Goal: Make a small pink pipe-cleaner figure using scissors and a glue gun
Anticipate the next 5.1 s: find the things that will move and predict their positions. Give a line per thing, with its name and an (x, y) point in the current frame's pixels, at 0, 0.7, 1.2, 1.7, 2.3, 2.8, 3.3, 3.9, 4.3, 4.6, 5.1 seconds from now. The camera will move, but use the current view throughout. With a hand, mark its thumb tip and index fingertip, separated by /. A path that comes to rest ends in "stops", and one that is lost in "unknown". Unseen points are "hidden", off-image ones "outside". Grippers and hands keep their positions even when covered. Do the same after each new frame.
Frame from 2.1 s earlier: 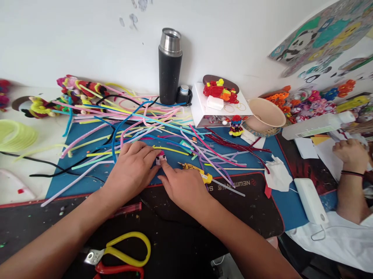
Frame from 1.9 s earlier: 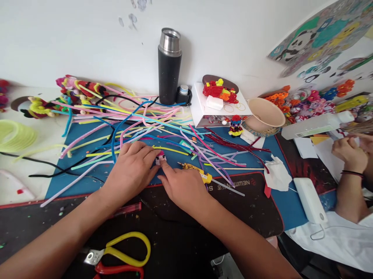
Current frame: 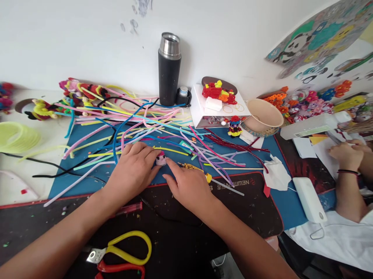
left hand: (160, 162)/(163, 155) (159, 161)/(162, 153) (161, 162)/(160, 155) (158, 162)/(160, 152) (152, 160)/(153, 146) (149, 173)/(150, 165) (162, 160)/(163, 149) (162, 161)/(166, 151) (164, 160)/(164, 149) (162, 159)/(162, 148) (161, 159)/(161, 142)
right hand: (165, 175)/(166, 159) (163, 176)/(162, 158) (162, 192)/(158, 190) (197, 203)/(189, 202) (201, 199)/(194, 197) (203, 199)/(194, 197) (201, 198)/(193, 196) stops

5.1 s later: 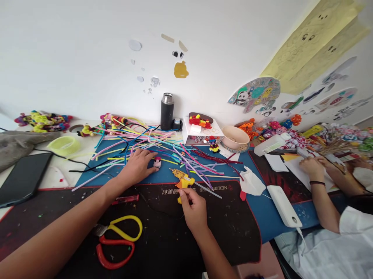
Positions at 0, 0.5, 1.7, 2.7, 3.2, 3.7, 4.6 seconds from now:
left hand: (157, 167)/(158, 154) (118, 154)/(122, 149) (107, 161)/(111, 156) (114, 166)/(115, 168) (129, 164)/(132, 165) (127, 171)/(133, 176) (133, 174)/(137, 175)

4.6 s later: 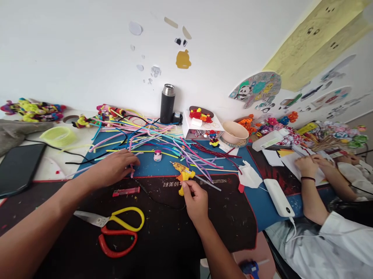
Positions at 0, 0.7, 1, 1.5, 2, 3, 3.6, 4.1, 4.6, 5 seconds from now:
long pale pink pipe cleaner: (95, 162) (104, 161) (106, 160) (104, 161) (114, 161) (105, 171) (111, 164) (109, 166) (109, 166) (98, 170)
left hand: (133, 166)/(137, 168) (131, 166)/(131, 171) (121, 166)/(129, 173) (130, 166)/(130, 172) (143, 153)/(143, 155) (147, 166)/(145, 169) (148, 168)/(153, 167) (145, 165)/(148, 166) (142, 163)/(144, 163) (136, 156)/(138, 159)
right hand: (184, 183)/(179, 184) (184, 183)/(179, 185) (183, 183)/(179, 186) (183, 183)/(179, 186) (177, 187)/(173, 189) (151, 162)/(151, 169) (157, 163)/(157, 169) (155, 164)/(154, 171) (187, 174)/(188, 185) (145, 213)/(149, 208)

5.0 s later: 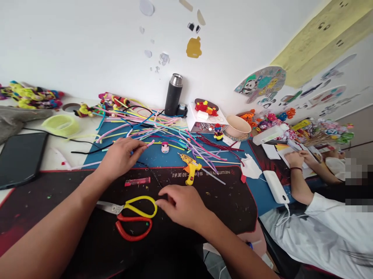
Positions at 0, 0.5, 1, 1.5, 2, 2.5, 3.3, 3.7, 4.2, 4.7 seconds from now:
scissors with red and yellow handles: (123, 212) (125, 211) (147, 202) (138, 219) (125, 212) stops
red lighter: (138, 181) (138, 181) (138, 181) (138, 181) (139, 181) (138, 182) (156, 156) (157, 154) stops
right hand: (158, 201)/(160, 197) (127, 226)/(131, 212) (147, 209)/(146, 199) (140, 240)/(137, 217) (138, 190)/(140, 183) (134, 185)/(141, 180) (151, 147)/(153, 157) (151, 145)/(159, 160) (150, 147)/(160, 157) (151, 149)/(160, 158)

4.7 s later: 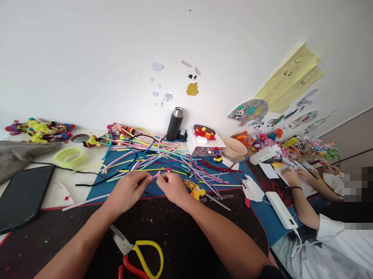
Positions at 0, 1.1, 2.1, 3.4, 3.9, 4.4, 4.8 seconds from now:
left hand: (153, 177)/(150, 185) (154, 177)/(149, 187) (154, 175)/(149, 185) (149, 168)/(144, 181) (148, 169)/(143, 180) (150, 171)/(143, 182) (152, 172)/(143, 185)
right hand: (156, 176)/(166, 185) (153, 181)/(162, 188) (155, 179)/(164, 184) (160, 173)/(161, 180) (149, 173)/(161, 185) (151, 175)/(161, 184) (150, 176)/(160, 184)

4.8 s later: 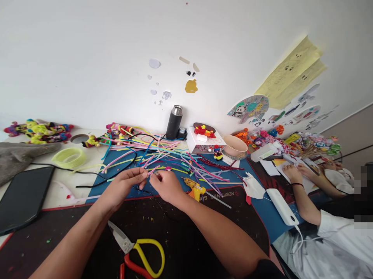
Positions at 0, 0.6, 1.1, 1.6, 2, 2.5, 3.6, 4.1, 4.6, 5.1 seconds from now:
long pale pink pipe cleaner: (108, 191) (111, 190) (111, 191) (110, 188) (110, 187) (110, 186) (114, 187) (117, 186) (115, 186) (118, 182)
red lighter: (158, 177) (162, 175) (163, 175) (165, 176) (164, 179) (164, 179) hidden (171, 170) stops
left hand: (151, 171)/(143, 184) (152, 172)/(145, 184) (152, 173)/(144, 184) (149, 173)/(149, 175) (150, 174)/(150, 176) (149, 178)/(155, 178) (149, 175)/(152, 177) (154, 173)/(146, 182) (155, 175)/(150, 180) (152, 177)/(156, 178)
right hand: (150, 175)/(160, 183) (154, 172)/(164, 181) (156, 171)/(165, 180) (156, 172)/(167, 183) (155, 175)/(166, 185) (156, 177)/(166, 185) (160, 170)/(168, 181) (166, 165)/(164, 172) (160, 169)/(165, 174) (164, 166)/(165, 174)

